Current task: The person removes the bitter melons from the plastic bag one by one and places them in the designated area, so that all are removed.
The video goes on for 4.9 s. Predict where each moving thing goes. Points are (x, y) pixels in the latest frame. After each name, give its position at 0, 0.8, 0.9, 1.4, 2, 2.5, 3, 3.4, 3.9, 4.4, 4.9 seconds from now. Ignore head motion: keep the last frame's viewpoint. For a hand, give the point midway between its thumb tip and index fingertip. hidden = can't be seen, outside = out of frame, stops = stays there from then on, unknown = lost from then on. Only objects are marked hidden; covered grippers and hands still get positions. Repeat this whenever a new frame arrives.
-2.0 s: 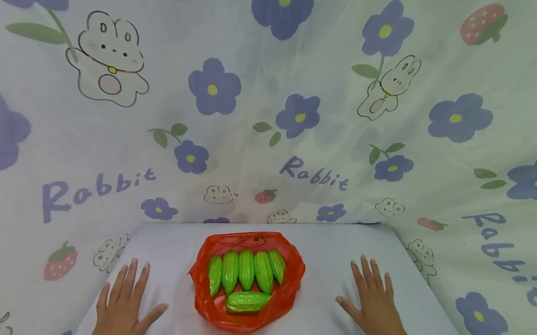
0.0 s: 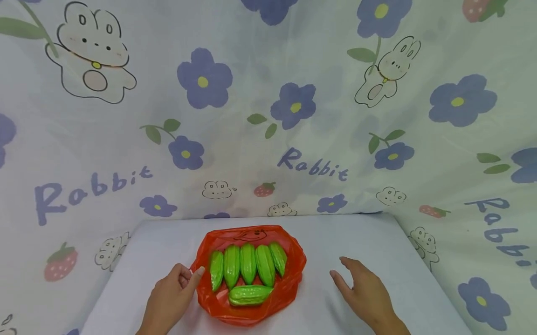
green bitter melon: (250, 295) (250, 295) (250, 295) (250, 295) (248, 293) (248, 292) (247, 293) (248, 292) (248, 294) (249, 284) (261, 270)
left hand: (187, 276) (191, 276) (192, 275) (195, 273) stops
right hand: (328, 269) (277, 265) (270, 266) (246, 280) (247, 293) (247, 300) (247, 301) (248, 301) (247, 302) (246, 289) (260, 272)

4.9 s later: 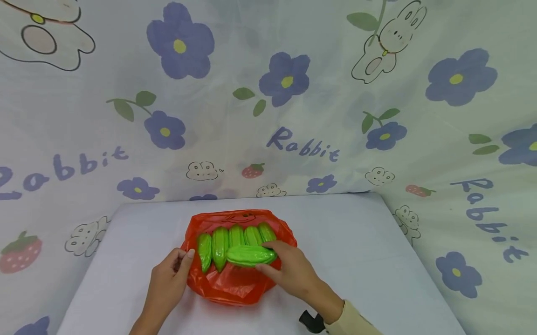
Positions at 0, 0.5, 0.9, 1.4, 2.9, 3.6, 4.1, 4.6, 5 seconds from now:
green bitter melon: (251, 256) (266, 252) (274, 252) (284, 251) (319, 247) (322, 246) (326, 245) stops
right hand: (250, 258) (265, 261) (272, 262) (282, 262) (318, 258) (322, 257) (326, 253) (325, 252) (324, 249)

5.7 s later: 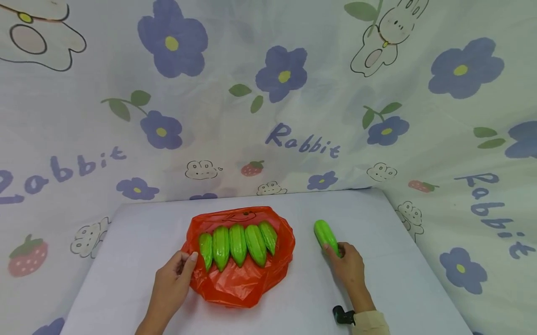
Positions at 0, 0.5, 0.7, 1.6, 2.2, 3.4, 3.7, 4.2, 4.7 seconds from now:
right hand: (323, 248) (324, 249) (325, 250) (331, 250) (340, 245) (282, 238) (256, 247) (243, 249) (242, 252)

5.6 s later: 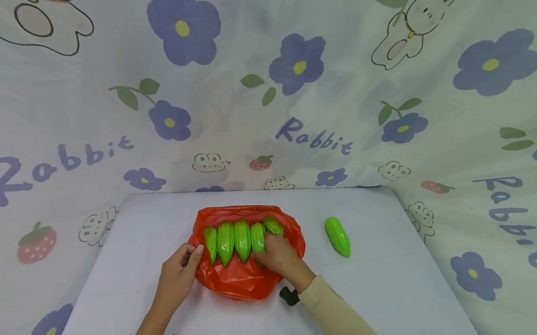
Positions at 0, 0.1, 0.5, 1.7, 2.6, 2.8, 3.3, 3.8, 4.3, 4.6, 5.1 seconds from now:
green bitter melon: (258, 240) (258, 240) (258, 240) (260, 240) (264, 236) (266, 236) (274, 239) (286, 244) (312, 247) (330, 243) (347, 238)
right hand: (247, 252) (247, 253) (250, 253) (253, 246) (253, 239) (256, 239) (267, 245) (281, 252) (308, 254) (327, 251) (346, 247)

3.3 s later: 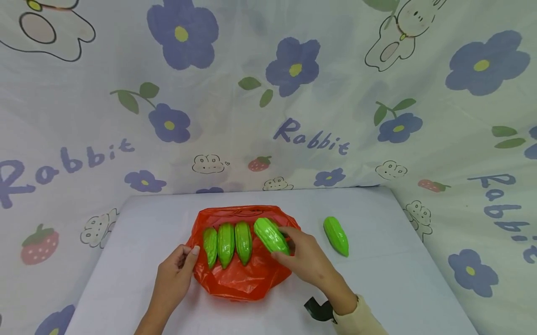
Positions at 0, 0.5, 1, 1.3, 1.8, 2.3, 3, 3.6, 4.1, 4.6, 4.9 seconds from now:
green bitter melon: (273, 238) (284, 243) (310, 245) (328, 242) (345, 237) (358, 234) (359, 231) (354, 233) stops
right hand: (265, 244) (279, 250) (306, 253) (325, 249) (344, 245) (356, 241) (357, 237) (352, 239) stops

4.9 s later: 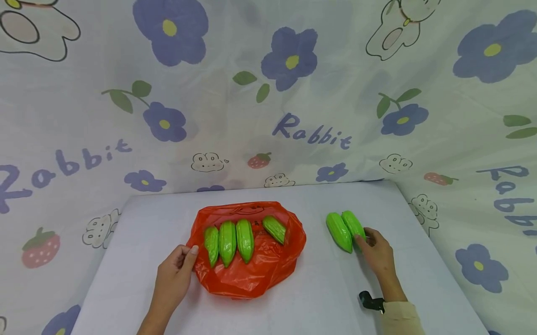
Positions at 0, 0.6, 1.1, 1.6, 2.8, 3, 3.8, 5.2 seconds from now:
right hand: (354, 234) (351, 231) (325, 227) (274, 235) (258, 238) (259, 239) (263, 240) (260, 237)

